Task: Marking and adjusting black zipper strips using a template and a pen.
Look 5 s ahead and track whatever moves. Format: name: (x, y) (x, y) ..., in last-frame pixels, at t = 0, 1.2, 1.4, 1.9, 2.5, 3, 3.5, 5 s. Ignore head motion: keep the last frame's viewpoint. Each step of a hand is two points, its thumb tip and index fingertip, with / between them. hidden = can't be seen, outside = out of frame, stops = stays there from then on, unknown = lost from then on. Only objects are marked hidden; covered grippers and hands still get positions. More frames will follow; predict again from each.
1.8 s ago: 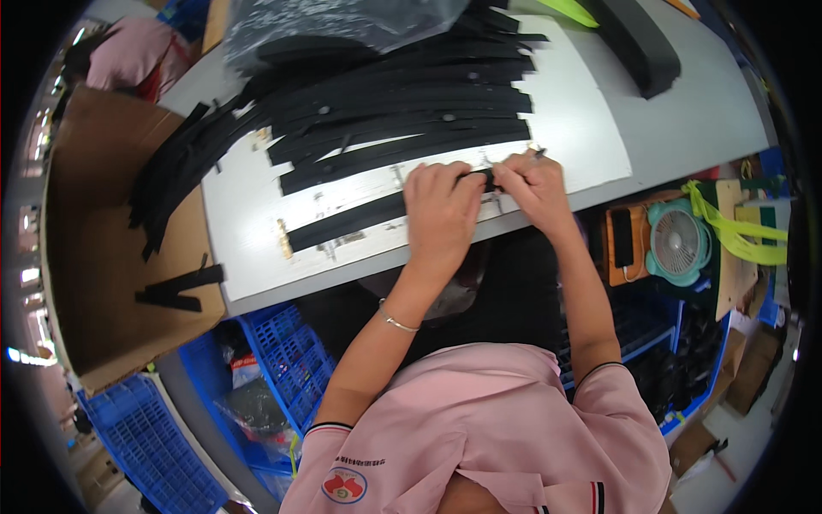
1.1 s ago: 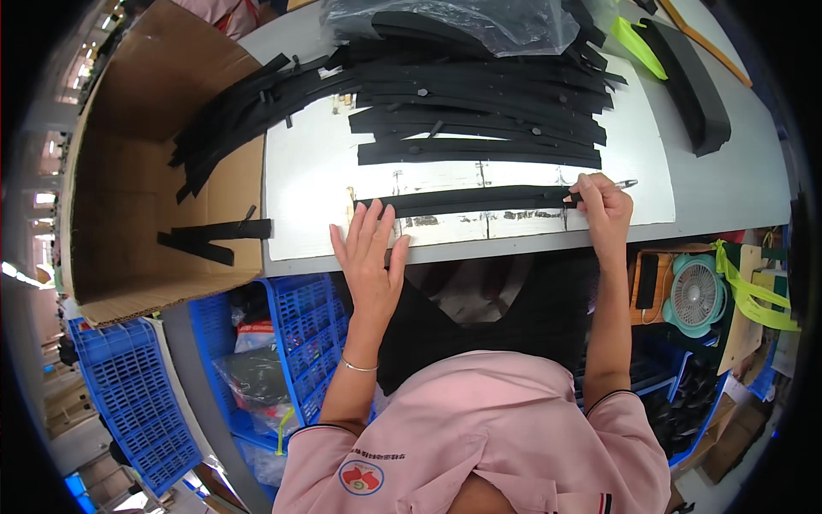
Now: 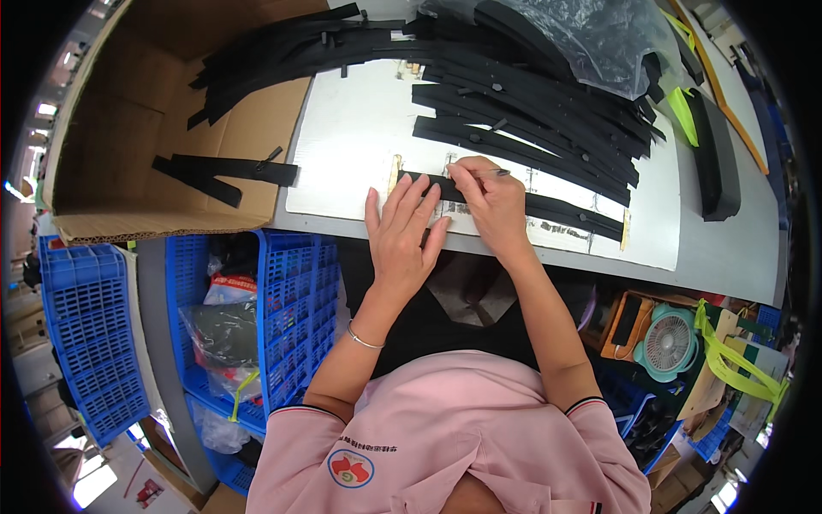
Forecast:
pen: (493, 172) (565, 193) (567, 194) (566, 204) (579, 223) (612, 222) (607, 228) (579, 271)
black zipper strip: (524, 206) (512, 202) (514, 202) (517, 203) (517, 202) (514, 160) (523, 170) hidden
black zipper strip: (234, 168) (234, 168) (234, 168) (234, 168) (234, 168) (234, 168) (223, 165) (566, 186)
large pile of black zipper strips: (529, 116) (529, 116) (529, 116) (529, 116) (529, 116) (529, 116) (529, 116) (535, 100)
left hand: (441, 220)/(436, 190) (435, 221)/(431, 191) (468, 223)/(468, 193) (505, 209)/(508, 201) (505, 209)/(508, 200) (478, 164)/(492, 150) (264, 175)/(264, 157) (580, 132)/(606, 88)
right hand: (452, 169)/(452, 172) (536, 181)/(534, 192) (533, 182)/(533, 192) (533, 192)/(532, 203) (541, 206)/(540, 208) (590, 192)/(588, 171) (588, 193)/(591, 174) (579, 248)/(591, 231)

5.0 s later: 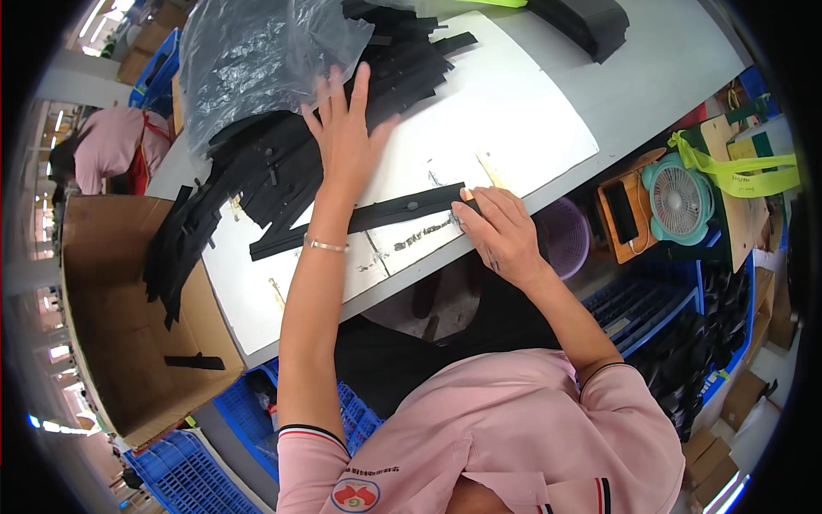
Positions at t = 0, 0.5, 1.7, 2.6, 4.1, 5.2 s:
pen: (482, 247) (482, 247) (486, 244) (505, 228) (342, 237) (407, 198)
black zipper strip: (366, 216) (409, 208) (415, 235) (365, 248) (345, 262) (345, 256)
left hand: (393, 120)/(368, 67) (409, 231)/(402, 201) (429, 197)/(420, 166) (384, 286)/(357, 253) (361, 289)/(308, 271) (357, 291)/(308, 274)
right hand: (470, 223)/(460, 205) (465, 224)/(460, 203) (469, 217)/(471, 193) (483, 206)/(484, 181) (314, 256)/(320, 251) (370, 213)/(375, 218)

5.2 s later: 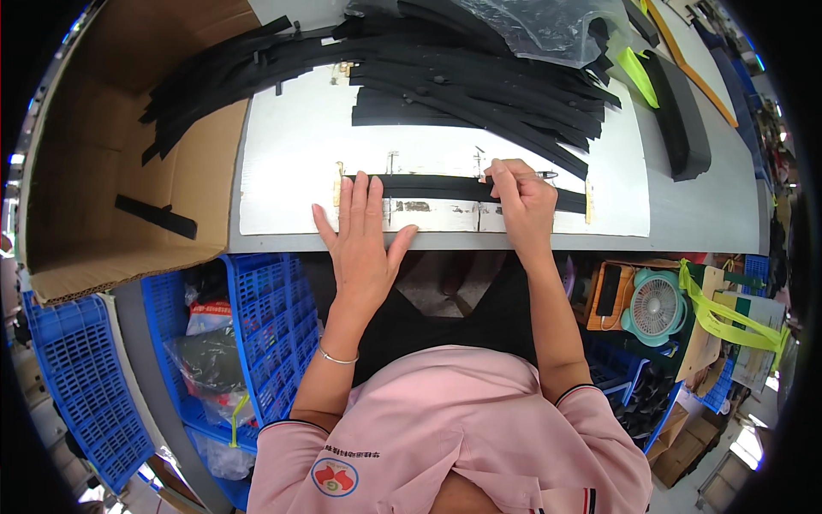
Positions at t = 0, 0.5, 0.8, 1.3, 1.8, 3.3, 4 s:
pen: (529, 176) (522, 176) (521, 177) (507, 182) (594, 184) (570, 188) (606, 208)
black zipper strip: (462, 188) (472, 188) (474, 188) (475, 187) (484, 188) (489, 188) (510, 155)
left hand: (410, 228)/(373, 182) (414, 229)/(379, 183) (470, 231)/(460, 191) (463, 227)/(460, 194) (456, 227)/(456, 195) (532, 202)/(534, 193) (491, 126)/(485, 91)
right hand: (490, 167)/(483, 173) (490, 166)/(485, 172) (487, 167)/(485, 177) (482, 179)/(482, 190) (568, 171)/(556, 181) (550, 183)/(547, 197) (579, 183)/(572, 169)

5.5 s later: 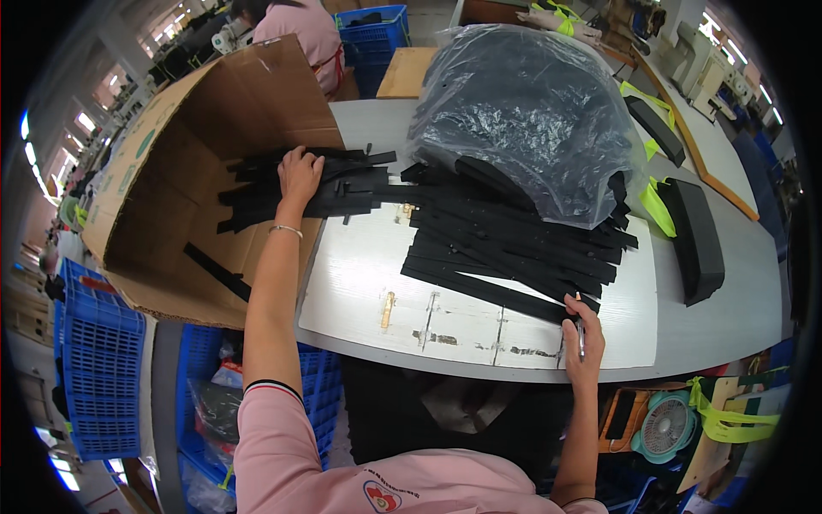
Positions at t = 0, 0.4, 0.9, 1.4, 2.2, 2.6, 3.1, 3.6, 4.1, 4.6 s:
pen: (581, 332) (580, 331) (576, 330) (568, 324) (566, 288) (539, 373) (549, 382) (560, 385) (602, 348) (589, 337)
black zipper strip: (315, 153) (315, 153) (315, 153) (307, 185) (399, 277) (481, 325) (511, 332) (516, 337) (496, 333) (489, 332)
small bunch of black zipper strips: (301, 190) (290, 212) (282, 247) (284, 257) stops
left hand: (320, 156)/(313, 157) (305, 174)/(300, 178) (281, 208)/(272, 225) (311, 201)/(305, 178) (429, 288)/(433, 285) (513, 347)/(520, 334) (539, 309)/(539, 286) (521, 369)/(533, 338) stops
right hand: (566, 323)/(571, 303) (567, 321)/(569, 303) (564, 318)/(567, 304) (556, 321)/(563, 299) (537, 298)/(556, 269) (532, 353)/(542, 336) (540, 364)/(553, 347) (548, 364)/(563, 346) (573, 334)/(571, 329) (566, 326)/(564, 325)

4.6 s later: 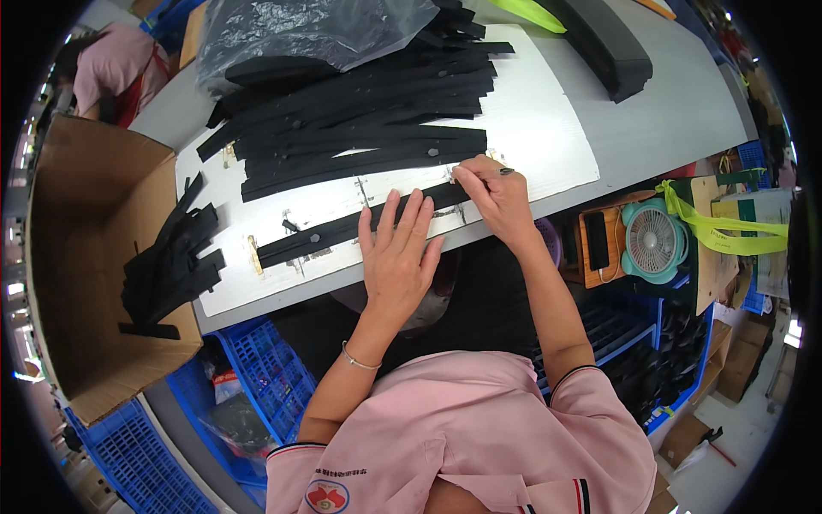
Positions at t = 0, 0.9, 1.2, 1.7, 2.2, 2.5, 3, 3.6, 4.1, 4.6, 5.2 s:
pen: (496, 173) (497, 175) (497, 170) (419, 186) (419, 190) (409, 194) (423, 191) (330, 201) (331, 211) (328, 220) (398, 197)
black zipper strip: (362, 222) (370, 220) (373, 218) (376, 217) (376, 219) (377, 216) (378, 216) (389, 211) (391, 212) (392, 211) (368, 155)
left hand: (435, 239)/(429, 200) (417, 250)/(399, 209) (389, 254)/(368, 221) (395, 252)/(371, 221) (395, 251)/(372, 222) (395, 251)/(373, 219) (334, 272)/(297, 246) (336, 269)/(301, 244) (336, 270)/(301, 245) (336, 270)/(301, 245) (265, 234)/(243, 212)
right hand: (458, 172)/(457, 172) (465, 175)/(465, 192) (462, 170)/(459, 186) (380, 193)/(384, 195) (381, 200)/(385, 206) (378, 206)/(387, 211) (385, 198)/(390, 210) (298, 222)/(303, 221) (297, 230)/(304, 229) (302, 247)/(309, 246) (381, 185)/(361, 155)

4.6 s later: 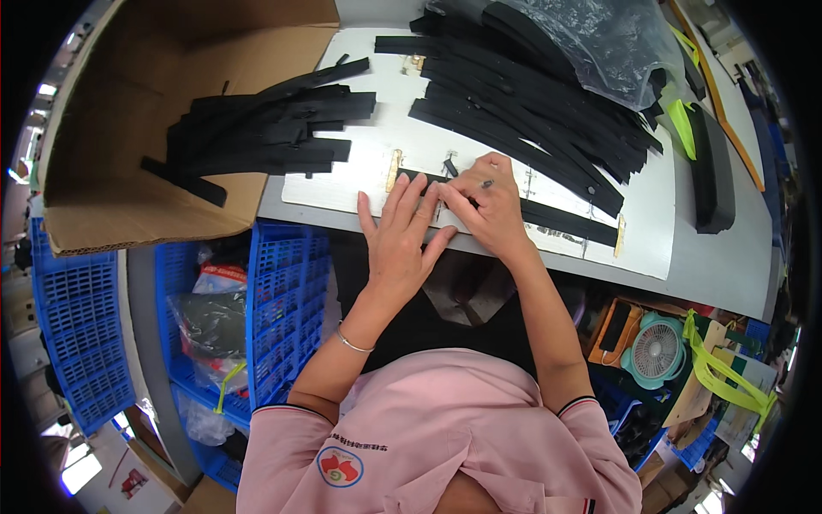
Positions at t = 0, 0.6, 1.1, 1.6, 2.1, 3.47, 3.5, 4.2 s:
pen: (483, 185) (542, 204) (572, 264) (536, 271) (577, 267) (608, 225) (608, 225) (618, 229)
black zipper strip: (520, 211) (525, 153) stops
black zipper strip: hidden hidden (304, 113) (472, 195) (509, 204) stops
left hand: (447, 231)/(431, 189) (397, 158)/(391, 123) (355, 112)/(354, 107) (547, 225)/(558, 211) (563, 225)/(566, 209) (568, 225)/(571, 216) (568, 225)/(571, 216) (470, 217)/(463, 180)
right hand: (442, 193)/(447, 195) (531, 185)/(536, 152) (560, 233)/(565, 208) (539, 247)/(565, 223) (575, 247)/(599, 224) (587, 211)/(580, 218) (586, 212)/(579, 220) (601, 214)/(587, 224)

